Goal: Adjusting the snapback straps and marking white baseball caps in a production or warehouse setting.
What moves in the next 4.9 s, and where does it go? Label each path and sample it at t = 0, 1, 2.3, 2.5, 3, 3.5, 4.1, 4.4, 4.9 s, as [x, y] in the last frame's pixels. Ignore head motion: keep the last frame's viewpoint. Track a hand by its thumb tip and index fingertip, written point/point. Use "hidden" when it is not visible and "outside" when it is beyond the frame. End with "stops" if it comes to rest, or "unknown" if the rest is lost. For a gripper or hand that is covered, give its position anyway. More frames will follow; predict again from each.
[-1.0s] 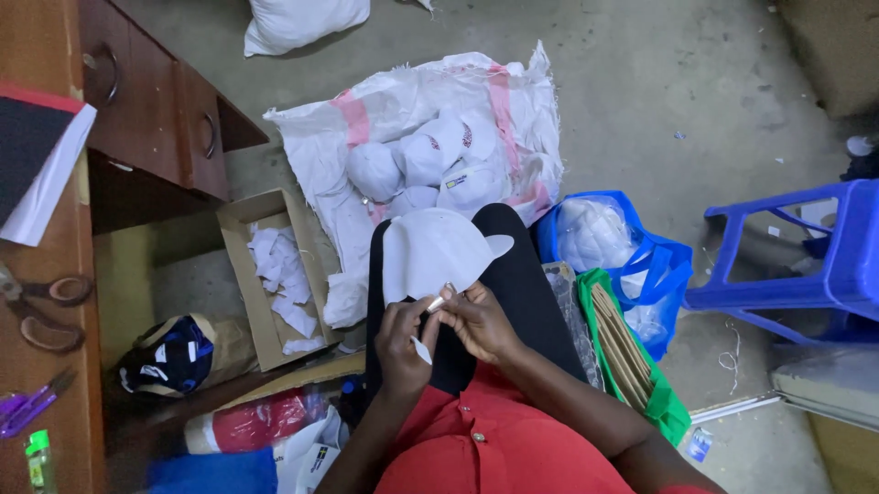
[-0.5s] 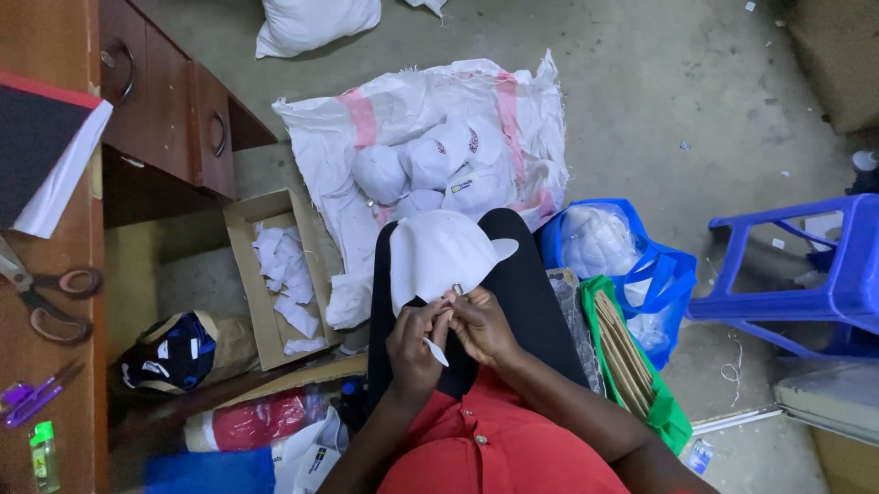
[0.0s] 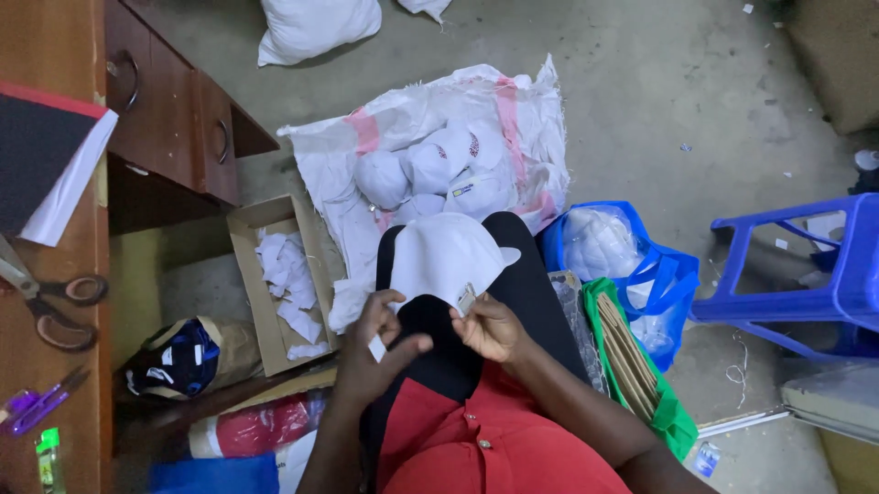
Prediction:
white baseball cap: [445, 257] [441, 257] [434, 272] [438, 263] [442, 262] [439, 267] [441, 273] [437, 261] [432, 272]
left hand: [417, 334]/[405, 307] [430, 331]/[447, 318] [446, 334]/[442, 342] [441, 333]/[441, 335] [438, 326]/[443, 338] [435, 325]/[436, 334] [442, 328]/[442, 337] [439, 321]/[434, 328] [451, 333]/[453, 328]
right hand: [467, 299]/[460, 291] [461, 313]/[453, 300] [445, 319]/[447, 305] [455, 309]/[457, 300] [456, 304]/[459, 297] [454, 312]/[455, 305] [450, 316]/[448, 306] [449, 315]/[447, 306] [433, 329]/[428, 312]

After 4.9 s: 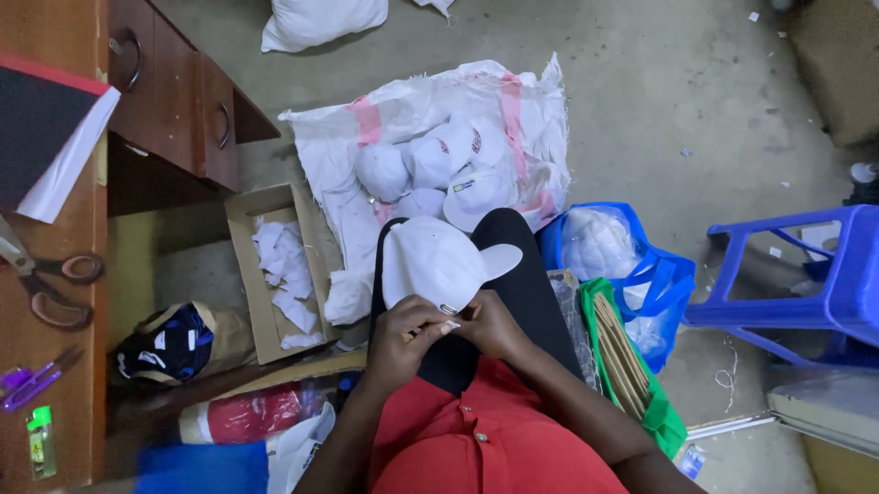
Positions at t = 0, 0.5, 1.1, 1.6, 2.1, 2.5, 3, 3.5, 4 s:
white baseball cap: [435, 262] [439, 258] [455, 284] [468, 292] [467, 288] [472, 279] [453, 278] [437, 295] [467, 308]
left hand: [452, 322]/[455, 318] [442, 321]/[444, 319] [413, 330]/[401, 333] [406, 332]/[399, 335] [428, 315]/[422, 320] [445, 328]/[413, 309] [423, 316]/[422, 300] [370, 313]/[363, 278] [394, 281]/[400, 271]
right hand: [434, 319]/[429, 302] [439, 314]/[429, 291] [452, 329]/[432, 313] [456, 331]/[441, 313] [433, 329]/[454, 339] [461, 309]/[463, 269] [450, 303]/[452, 273] [475, 280]/[463, 272] [492, 255]/[495, 246]

